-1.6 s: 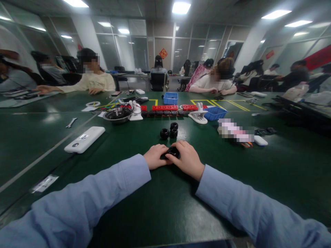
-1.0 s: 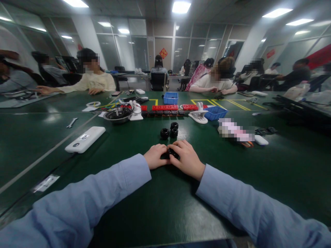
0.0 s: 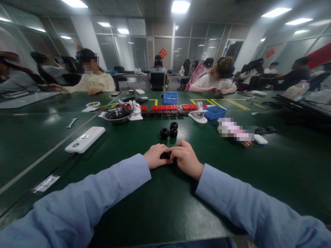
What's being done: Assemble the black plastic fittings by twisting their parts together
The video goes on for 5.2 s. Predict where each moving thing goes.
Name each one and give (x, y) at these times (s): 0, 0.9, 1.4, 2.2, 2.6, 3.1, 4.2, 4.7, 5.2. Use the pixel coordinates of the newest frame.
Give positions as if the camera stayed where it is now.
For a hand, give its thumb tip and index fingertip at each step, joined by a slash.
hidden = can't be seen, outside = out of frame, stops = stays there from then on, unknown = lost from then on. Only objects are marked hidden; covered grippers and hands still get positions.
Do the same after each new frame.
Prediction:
right hand: (175, 153)/(171, 162) (168, 156)/(170, 145) (166, 155)/(170, 143) (172, 156)/(164, 152) (178, 154)/(170, 160) (179, 153)/(175, 163) (168, 153)/(173, 143) (167, 157)/(170, 147) (171, 157)/(167, 149)

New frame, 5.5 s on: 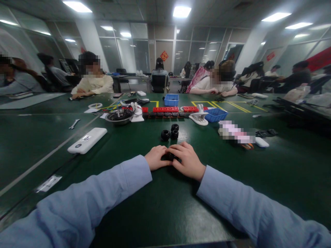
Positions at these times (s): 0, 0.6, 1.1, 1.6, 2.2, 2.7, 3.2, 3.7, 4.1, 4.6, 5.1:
right hand: (174, 159)/(166, 152) (176, 156)/(172, 164) (176, 159)/(174, 169) (183, 153)/(180, 159) (178, 146)/(177, 144) (170, 155)/(173, 145) (169, 156)/(170, 150) (173, 157)/(167, 153) (174, 158)/(167, 155) (170, 157)/(167, 155) (177, 158)/(168, 155)

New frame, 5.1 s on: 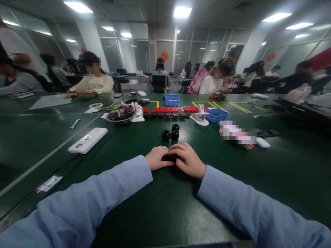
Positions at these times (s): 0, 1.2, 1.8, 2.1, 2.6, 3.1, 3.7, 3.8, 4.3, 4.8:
right hand: (178, 159)/(168, 155) (183, 153)/(172, 149) (178, 147)/(175, 142) (166, 154)/(171, 147) (169, 156)/(168, 152) (173, 160)/(166, 157) (175, 159)/(170, 167) (175, 159)/(171, 167) (177, 159)/(174, 167) (184, 153)/(180, 159)

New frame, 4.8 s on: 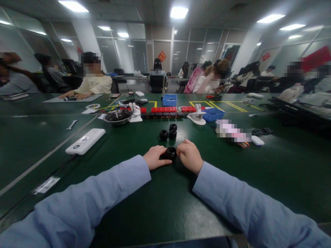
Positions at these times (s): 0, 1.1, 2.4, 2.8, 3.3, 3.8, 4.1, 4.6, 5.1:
right hand: (181, 151)/(178, 158) (167, 156)/(170, 150) (170, 157)/(166, 162) (172, 158)/(170, 167) (179, 154)/(177, 161) (180, 146)/(176, 150) (170, 148)/(172, 142) (166, 154)/(170, 149) (168, 153)/(168, 148)

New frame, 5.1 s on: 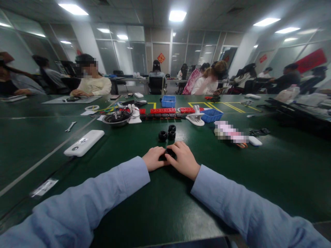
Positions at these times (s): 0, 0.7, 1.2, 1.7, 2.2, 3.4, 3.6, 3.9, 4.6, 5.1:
left hand: (170, 162)/(166, 158) (169, 162)/(167, 156) (168, 163)/(165, 159) (171, 163)/(166, 158) (170, 163)/(167, 157) (170, 163)/(166, 158) (171, 163)/(166, 159) (170, 164)/(165, 160) (172, 166)/(169, 152) (170, 163)/(167, 155)
right hand: (167, 155)/(167, 149) (165, 159)/(162, 155) (162, 163)/(165, 162) (167, 156)/(178, 158) (169, 154)/(172, 149) (172, 158)/(164, 156) (171, 157)/(167, 161) (168, 156)/(169, 165) (170, 150)/(172, 142) (167, 155)/(171, 152)

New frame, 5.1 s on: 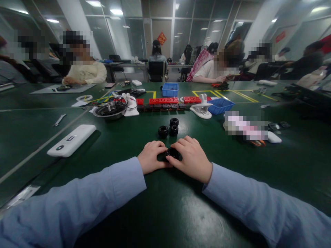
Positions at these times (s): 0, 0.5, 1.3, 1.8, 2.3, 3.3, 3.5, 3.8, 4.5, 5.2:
left hand: (171, 164)/(168, 154) (169, 163)/(168, 155) (169, 165)/(169, 156) (170, 166)/(170, 152) (158, 137)/(164, 142) (175, 167)/(177, 158) (182, 169)/(178, 158) (184, 167)/(179, 160) (175, 175)/(178, 159) (174, 177)/(179, 158)
right hand: (168, 157)/(173, 152) (171, 160)/(164, 153) (174, 161)/(169, 170) (176, 164)/(171, 172) (175, 160)/(171, 146) (170, 157)/(167, 149) (170, 157)/(167, 150) (169, 156)/(167, 151) (170, 161)/(164, 153) (175, 163)/(163, 168)

